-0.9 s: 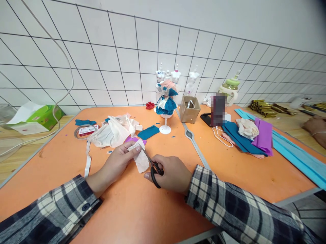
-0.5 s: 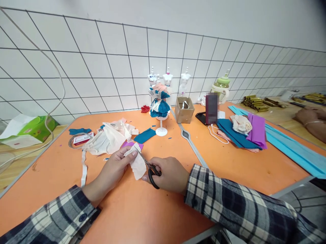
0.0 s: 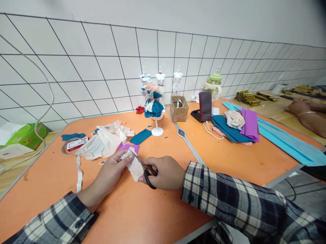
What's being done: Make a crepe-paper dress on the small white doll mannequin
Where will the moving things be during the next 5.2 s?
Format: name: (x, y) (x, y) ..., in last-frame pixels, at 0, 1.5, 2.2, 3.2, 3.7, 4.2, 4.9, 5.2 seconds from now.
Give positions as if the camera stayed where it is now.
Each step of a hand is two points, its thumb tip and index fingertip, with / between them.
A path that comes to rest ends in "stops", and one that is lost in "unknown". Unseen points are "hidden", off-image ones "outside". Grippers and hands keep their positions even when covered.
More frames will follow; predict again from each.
black-handled scissors: (145, 168) (146, 167) (146, 167) (147, 168) (146, 168) (146, 167) (146, 168) (150, 162)
small pale pink crepe-paper piece: (134, 166) (136, 167) (135, 170) (134, 171) (133, 173) stops
left hand: (135, 156)/(136, 159) (136, 157)/(137, 161) (138, 159)/(139, 163) (135, 158)/(138, 163) (137, 159)/(138, 164) (137, 158)/(138, 164) (138, 160)/(141, 165) (137, 159)/(135, 168)
right hand: (140, 180)/(146, 172) (141, 180)/(147, 173) (142, 180)/(147, 174) (142, 181)/(149, 174) (141, 181)/(148, 175) (142, 181)/(150, 175) (142, 181)/(150, 176) (146, 173)/(148, 161)

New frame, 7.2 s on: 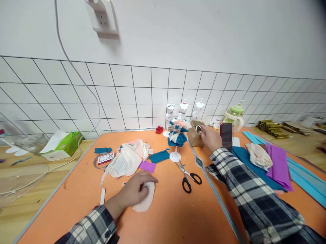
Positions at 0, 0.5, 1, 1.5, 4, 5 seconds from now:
black-handled scissors: (187, 176) (187, 176) (185, 181) (185, 180) (181, 181) (181, 181)
small pale pink crepe-paper piece: (146, 197) (145, 197) (145, 197) (145, 197) (168, 213) (174, 213)
large crumpled pale pink crepe paper: (126, 160) (126, 160) (133, 154) (147, 140) (154, 147) (154, 147)
thin white tape roll with trailing strip: hidden hidden hidden hidden (111, 169) (163, 191)
left hand: (146, 189)/(157, 184) (148, 176)/(153, 164) (129, 158)/(134, 156) (141, 143)/(139, 135) (114, 174)/(114, 162) (163, 205)/(170, 185)
right hand: (201, 132)/(200, 126) (196, 155)/(196, 158) (194, 195)/(190, 179) (192, 193)/(189, 177) (169, 209)/(172, 207) (168, 201)/(170, 197)

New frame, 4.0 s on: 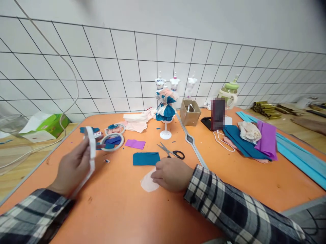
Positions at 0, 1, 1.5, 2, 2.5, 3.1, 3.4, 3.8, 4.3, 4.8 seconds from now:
small pale pink crepe-paper piece: (150, 181) (149, 174) stops
thin white tape roll with trailing strip: (90, 142) (144, 161) (146, 162) (149, 156) (145, 152) (143, 153) (147, 158) (148, 155) (148, 157) (142, 165)
left hand: (93, 147)/(95, 137) (145, 174)/(153, 155) (150, 180)/(156, 166) (143, 170)/(148, 173) (139, 169)/(152, 162) (143, 163)/(149, 160) (146, 169)/(153, 169) (145, 169)/(154, 165) (146, 168)/(151, 167) (147, 174)/(150, 178)
right hand: (153, 179)/(157, 178) (149, 169)/(152, 166) (154, 169)/(154, 170) (161, 160)/(162, 162) (161, 154)/(166, 169) (162, 157)/(164, 161) (155, 165)/(151, 164) (156, 163)/(156, 166) (155, 166)/(156, 167) (150, 173)/(153, 173)

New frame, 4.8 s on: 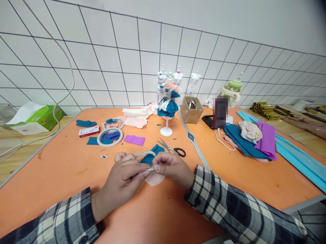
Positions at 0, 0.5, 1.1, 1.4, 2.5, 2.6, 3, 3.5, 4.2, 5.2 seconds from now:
thin white tape roll with trailing strip: (144, 161) (129, 145) (130, 145) (130, 147) (127, 144) stops
left hand: (149, 170)/(152, 174) (130, 153)/(134, 153) (133, 151)/(135, 150) (134, 151)/(137, 148) (162, 171)/(164, 176) (162, 172)/(162, 179) (156, 169)/(155, 176) (156, 169)/(155, 172) (153, 178)/(163, 176) (152, 178)/(162, 176)
right hand: (152, 169)/(155, 170) (177, 145)/(174, 147) (178, 147)/(177, 148) (178, 150)/(176, 152) (162, 174)/(169, 167) (162, 174)/(169, 168) (169, 164)/(164, 164) (172, 155)/(169, 158) (179, 150)/(179, 152) (178, 152)/(177, 151)

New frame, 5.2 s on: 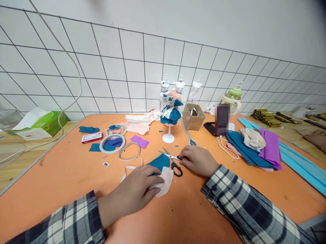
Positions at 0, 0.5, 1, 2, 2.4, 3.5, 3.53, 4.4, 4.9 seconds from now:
small pale pink crepe-paper piece: (165, 182) (165, 182) (165, 182) (149, 181) (150, 178) (155, 178) stops
teal crepe-paper rectangle: (159, 162) (159, 162) (159, 162) (150, 153) (150, 158) stops
left hand: (155, 188)/(165, 185) (156, 187)/(165, 185) (155, 189)/(165, 186) (137, 175)/(149, 170) (147, 187)/(148, 191) (148, 181)/(148, 184) (147, 181)/(148, 184) (147, 180)/(150, 182) (143, 178)/(146, 180)
right hand: (181, 160)/(180, 159) (181, 161)/(180, 158) (181, 158)/(179, 160) (158, 188)/(159, 186) (155, 184)/(152, 183) (159, 178)/(159, 178) (159, 178)/(159, 178) (160, 178)/(161, 178) (158, 172)/(155, 172)

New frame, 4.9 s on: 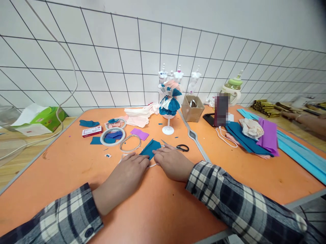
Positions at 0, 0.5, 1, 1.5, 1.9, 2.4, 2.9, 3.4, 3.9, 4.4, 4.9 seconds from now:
small pale pink crepe-paper piece: (153, 165) (159, 178) (167, 186) (167, 186) (149, 154) (152, 156) (180, 215) (164, 179) (158, 175) (156, 173) (157, 171)
teal crepe-paper rectangle: (150, 149) (155, 154) (155, 154) (158, 162) (158, 157) (160, 155) (158, 163) (152, 159) (152, 159) stops
left hand: (144, 167)/(147, 169) (146, 177)/(151, 177) (153, 182)/(157, 182) (153, 181)/(158, 183) (148, 160)/(148, 165) (150, 160)/(149, 163) (153, 204)/(167, 200) (151, 179)/(155, 183) (151, 173)/(153, 178) (150, 175)/(153, 179) (154, 172)/(156, 175)
right hand: (158, 161)/(156, 162) (159, 168)/(159, 168) (165, 147)/(163, 148) (165, 156)/(163, 156) (164, 152)/(162, 153) (165, 148)/(164, 148) (164, 153)/(163, 152) (162, 168)/(162, 167) (158, 172)/(158, 172) (158, 173)/(160, 173) (159, 170)/(161, 171)

